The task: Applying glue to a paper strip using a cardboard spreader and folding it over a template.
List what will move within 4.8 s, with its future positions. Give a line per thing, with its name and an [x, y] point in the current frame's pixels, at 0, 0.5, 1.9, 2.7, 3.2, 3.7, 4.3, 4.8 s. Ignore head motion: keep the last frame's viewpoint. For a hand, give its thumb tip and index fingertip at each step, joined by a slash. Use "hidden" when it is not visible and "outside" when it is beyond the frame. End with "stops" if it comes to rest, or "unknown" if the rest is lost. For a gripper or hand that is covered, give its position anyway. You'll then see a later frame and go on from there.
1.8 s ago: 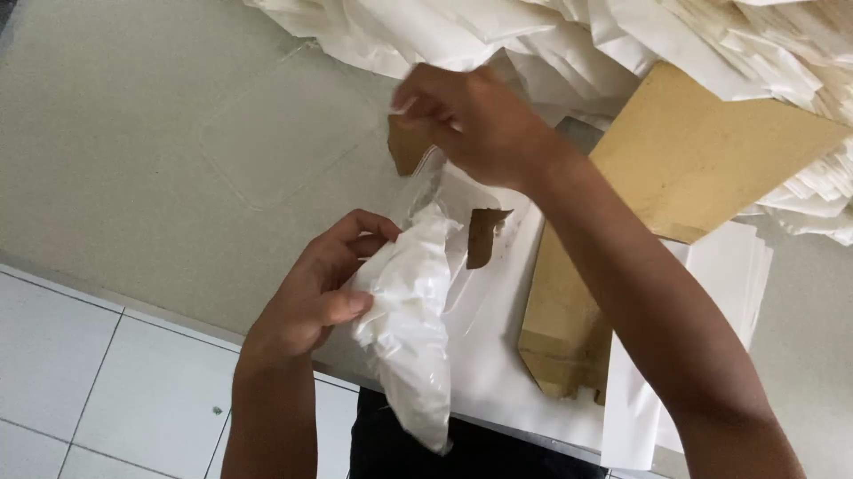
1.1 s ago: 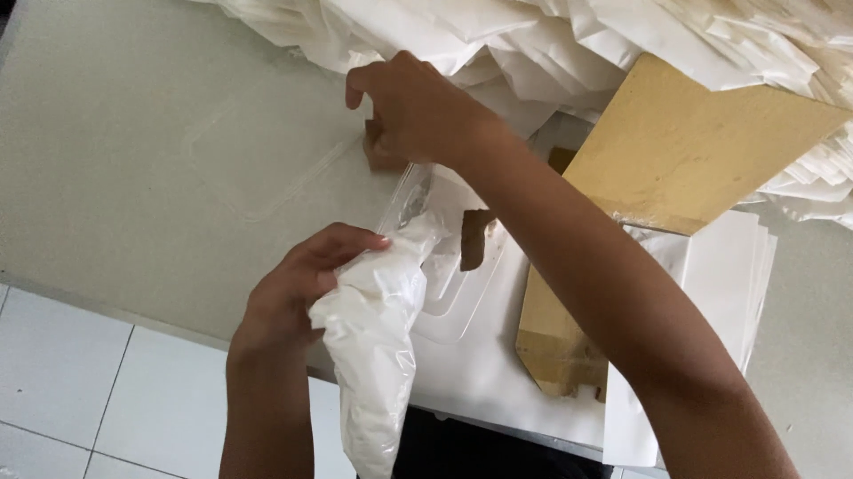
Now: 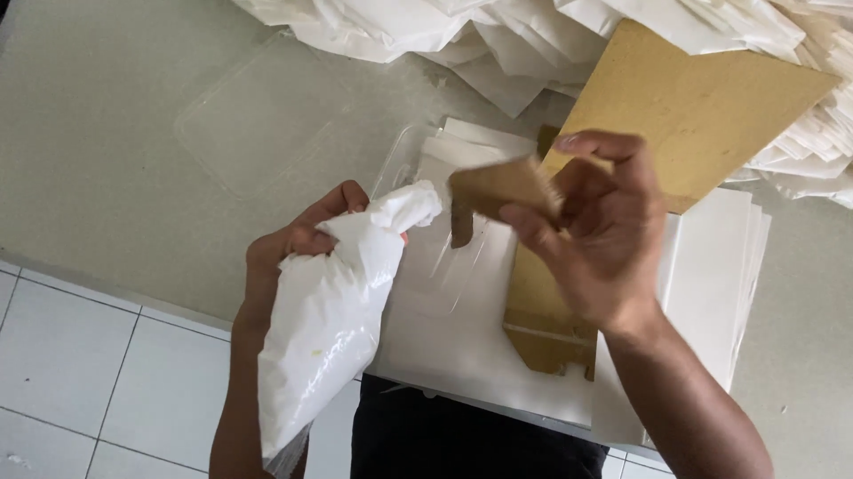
white plastic bag of glue: [331, 317] [319, 319] [303, 321] [326, 316] [335, 310] [359, 297] [355, 312] [345, 315]
rounded brown cardboard spreader: [504, 189] [457, 251] [510, 185] [471, 213] [483, 200] [505, 194] [496, 190] [478, 199]
left hand: [325, 252]/[358, 220] [334, 241]/[361, 229] [344, 229]/[362, 214] [352, 244]/[366, 219] [349, 245]/[360, 206] [320, 261]/[357, 240] [388, 249]/[334, 249] [377, 231]/[331, 234]
right hand: [512, 207]/[565, 155] [487, 242]/[505, 258] [524, 213]/[588, 162] [480, 239]/[551, 199] [493, 225]/[556, 174] [519, 220]/[590, 174] [512, 217]/[582, 163] [501, 219]/[554, 173]

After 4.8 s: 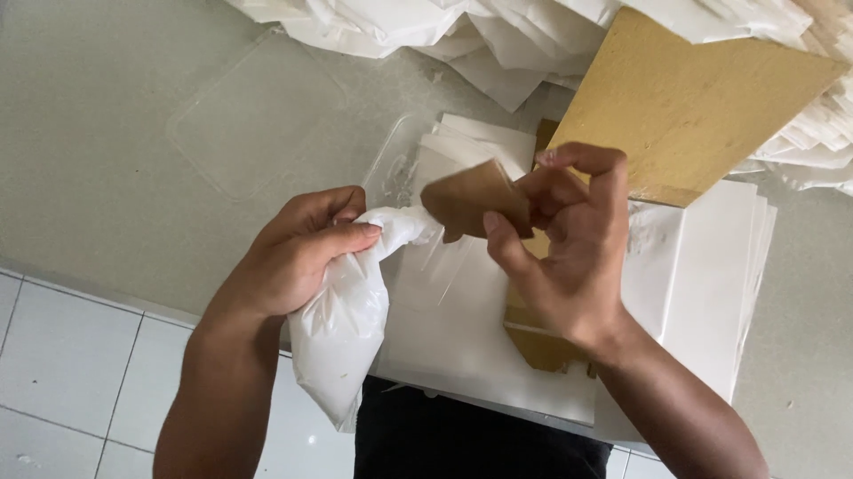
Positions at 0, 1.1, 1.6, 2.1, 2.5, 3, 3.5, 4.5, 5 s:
white plastic bag of glue: [341, 319] [345, 306] [344, 309] [340, 310] [340, 307] [344, 304] [332, 307] [347, 290] [348, 295]
rounded brown cardboard spreader: [473, 200] [438, 251] [433, 258] [429, 255] [440, 250] [415, 248] [449, 205] [455, 253] [426, 243]
left hand: [372, 233]/[325, 237] [366, 216]/[332, 214] [364, 216]/[329, 214] [360, 224]/[324, 219] [355, 217]/[323, 212] [362, 219]/[330, 217] [349, 221]/[319, 216] [361, 206]/[328, 205] [360, 212]/[334, 212]
right hand: [497, 220]/[551, 172] [457, 271]/[455, 276] [452, 287]/[454, 292] [448, 263]/[446, 268] [465, 271]/[475, 280] [439, 265]/[439, 272] [461, 223]/[494, 192] [466, 261]/[478, 255] [435, 251]/[454, 236]

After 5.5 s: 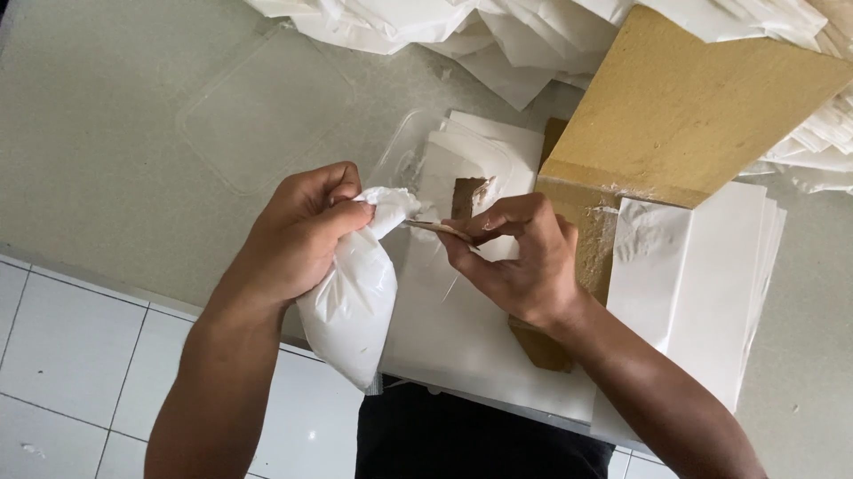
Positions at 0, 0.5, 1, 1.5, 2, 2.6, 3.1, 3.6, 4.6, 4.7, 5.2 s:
white plastic bag of glue: [350, 290] [348, 290] [331, 296] [341, 284] [354, 282] [353, 289] [359, 278] [370, 276] [361, 311] [356, 307] [393, 292]
rounded brown cardboard spreader: [441, 230] [443, 208] [446, 188] [472, 172] [432, 240] [453, 178] [421, 229] [436, 215] [474, 157] [472, 158] [497, 174]
left hand: [368, 213]/[334, 217] [362, 220]/[325, 220] [337, 214]/[294, 219] [348, 203]/[305, 206] [361, 202]/[319, 205] [358, 209]/[314, 216] [361, 196]/[321, 207] [369, 196]/[326, 210] [386, 226]/[343, 229] [377, 227]/[333, 231] [385, 301]/[348, 321]
right hand: [447, 237]/[483, 220] [455, 222]/[510, 179] [467, 190]/[504, 158] [496, 178]/[526, 146] [446, 254]/[465, 246] [463, 199]/[528, 215] [434, 255]/[474, 263] [431, 233]/[498, 244] [489, 187]/[541, 231] [490, 181]/[557, 209] [533, 182]/[573, 178]

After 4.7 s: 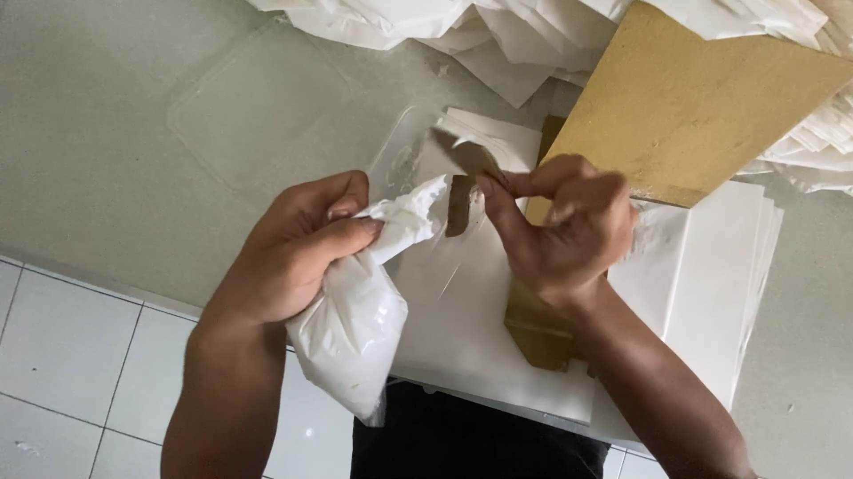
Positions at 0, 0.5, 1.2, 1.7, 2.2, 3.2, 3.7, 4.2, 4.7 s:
white plastic bag of glue: [350, 309] [389, 293] [287, 231] [280, 232] [276, 224] [276, 208] [253, 177] [239, 177] [258, 162]
rounded brown cardboard spreader: [469, 157] [495, 174] [469, 203] [448, 182] [476, 157] [464, 188] [481, 177] stops
left hand: [372, 227]/[328, 231] [380, 302]/[342, 323] [358, 240]/[378, 274] [348, 241]/[367, 275] [356, 248]/[355, 281] [268, 195]/[176, 203] [294, 265]/[194, 256] [176, 153]/[70, 155] [212, 95]/[175, 83]
right hand: [487, 181]/[556, 210] [531, 182]/[571, 178] [513, 228]/[606, 201] [466, 205]/[526, 184] [498, 175]/[546, 162] [455, 209]/[497, 178] [311, 247]/[355, 156] [350, 204]/[381, 156] [332, 175]/[331, 134]

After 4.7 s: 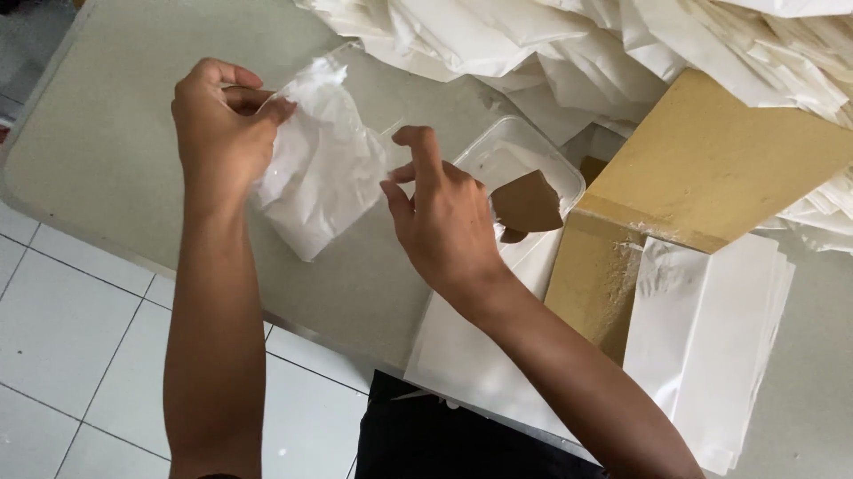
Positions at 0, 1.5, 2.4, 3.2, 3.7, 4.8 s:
rounded brown cardboard spreader: [526, 202] [527, 206] [499, 196] [556, 238] [497, 202] [542, 271]
clear plastic container: [509, 190] [488, 224] [452, 241] [453, 225] stops
left hand: [289, 102]/[259, 88] [423, 243]/[426, 210] [389, 250]/[392, 214] [430, 229]/[426, 235] [409, 224]/[415, 219] [534, 289]/[480, 226]
right hand: [394, 186]/[402, 149] [545, 215]/[554, 192] [524, 221]/[538, 182] [586, 264]/[611, 240] [532, 226]/[547, 164] [622, 271]/[570, 262]

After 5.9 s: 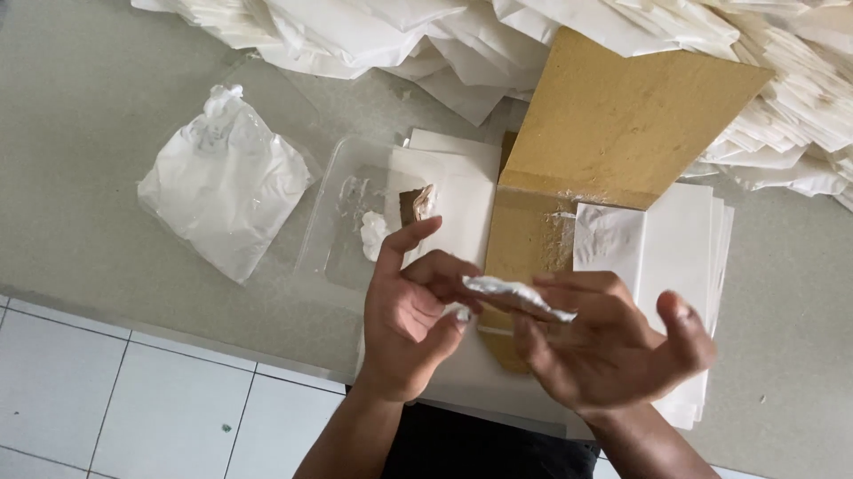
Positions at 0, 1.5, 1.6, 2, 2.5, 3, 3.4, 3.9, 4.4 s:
rounded brown cardboard spreader: [517, 299] [358, 282] [288, 258] [324, 179] [344, 186] [358, 198] [415, 221] [387, 320] [388, 317]
left hand: [467, 313]/[438, 226] [362, 309]/[318, 243] [303, 292]/[258, 232] [311, 206]/[260, 172] [332, 215]/[278, 177] [340, 228]/[285, 187] [379, 254]/[331, 201] [363, 252]/[237, 205] [368, 265]/[246, 218]
right hand: [521, 320]/[670, 317] [516, 309]/[630, 324] [592, 297]/[575, 263] [404, 297]/[371, 281] [390, 311]/[358, 346] [419, 252]/[473, 171] [428, 247]/[431, 221] [414, 321]/[421, 330] [420, 316]/[417, 323]

